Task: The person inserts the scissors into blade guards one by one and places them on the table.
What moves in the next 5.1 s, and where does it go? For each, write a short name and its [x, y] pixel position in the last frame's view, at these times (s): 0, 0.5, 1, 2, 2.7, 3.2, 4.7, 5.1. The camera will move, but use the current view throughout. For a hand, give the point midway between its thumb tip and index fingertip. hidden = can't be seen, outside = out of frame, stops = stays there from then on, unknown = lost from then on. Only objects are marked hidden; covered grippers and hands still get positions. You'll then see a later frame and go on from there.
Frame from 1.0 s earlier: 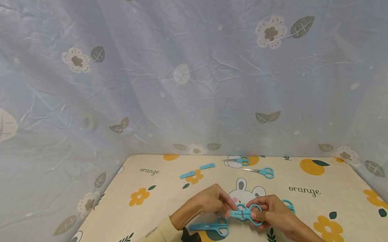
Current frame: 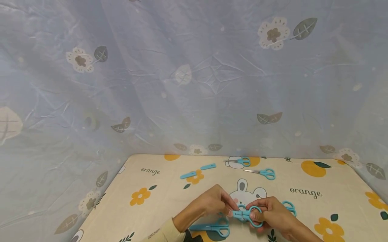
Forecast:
light blue scissors: [249, 215] [247, 214] [246, 206] [242, 194] stops
light blue blade guard: [238, 214] [237, 213] [236, 205] [231, 193] [228, 192] [226, 192] stops
left hand: [233, 212] [233, 210] [232, 202] [224, 190] [221, 189] [223, 187] [220, 185] [211, 173]
right hand: [246, 211] [244, 210] [243, 200] [244, 189] [245, 188] [247, 187] [250, 186] [266, 178]

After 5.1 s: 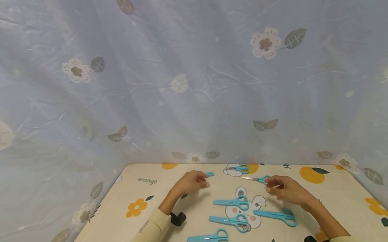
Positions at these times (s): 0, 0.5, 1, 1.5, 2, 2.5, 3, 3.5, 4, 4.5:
left hand: [208, 181] [204, 172] [203, 168] [205, 171] [206, 174] [207, 176] [206, 176] [207, 176] [209, 176] [209, 179]
right hand: [265, 185] [273, 179] [266, 177] [263, 178] [262, 180] [262, 181] [263, 181] [264, 178] [264, 179] [263, 182]

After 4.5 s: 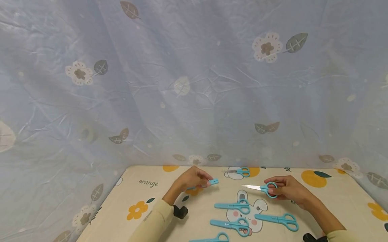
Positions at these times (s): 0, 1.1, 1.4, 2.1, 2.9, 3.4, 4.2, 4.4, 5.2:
light blue scissors: [264, 189] [262, 203] [262, 207] [263, 214] [259, 218] [259, 216] [257, 217] [257, 217] [251, 216]
light blue blade guard: [213, 182] [214, 194] [213, 197] [214, 205] [217, 210] [218, 209] [223, 213] stops
left hand: [210, 181] [211, 193] [209, 197] [210, 203] [213, 208] [213, 208] [217, 211] stops
right hand: [265, 185] [262, 197] [262, 201] [264, 207] [259, 212] [260, 210] [258, 211] [258, 211] [252, 209]

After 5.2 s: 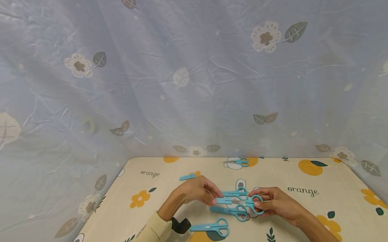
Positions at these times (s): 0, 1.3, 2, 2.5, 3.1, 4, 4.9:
light blue scissors: [249, 203] [247, 207] [246, 208] [246, 209] [245, 209] [242, 209] [239, 207]
light blue blade guard: [224, 200] [229, 206] [230, 207] [231, 209] [231, 210] [231, 209] [229, 207]
left hand: [218, 199] [224, 204] stops
right hand: [249, 197] [246, 200] [246, 202] [245, 205] [243, 205] [240, 205] [238, 203]

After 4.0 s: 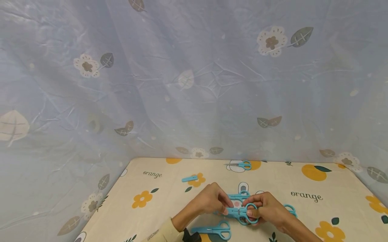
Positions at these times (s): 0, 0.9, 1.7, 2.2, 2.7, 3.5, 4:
light blue scissors: [245, 212] [242, 210] [239, 209] [233, 207] [228, 207] [216, 206] [210, 206]
light blue blade guard: [233, 212] [232, 210] [229, 208] [223, 206] [216, 206] [206, 205] [199, 206]
left hand: [228, 210] [227, 208] [226, 205] [220, 204] [213, 204] [201, 203] [195, 204]
right hand: [243, 208] [240, 206] [235, 204] [230, 203] [226, 202] [216, 201] [212, 202]

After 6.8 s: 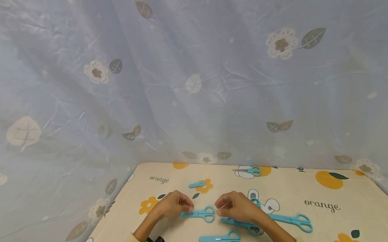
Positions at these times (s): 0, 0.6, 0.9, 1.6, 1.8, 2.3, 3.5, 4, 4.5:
left hand: [192, 208] [194, 205] [195, 203] [196, 194] [197, 190] [196, 185] [197, 181] [197, 183] [196, 184]
right hand: [216, 209] [224, 210] [232, 209] [250, 200] [253, 195] [258, 184] [253, 170] [251, 174] [250, 176]

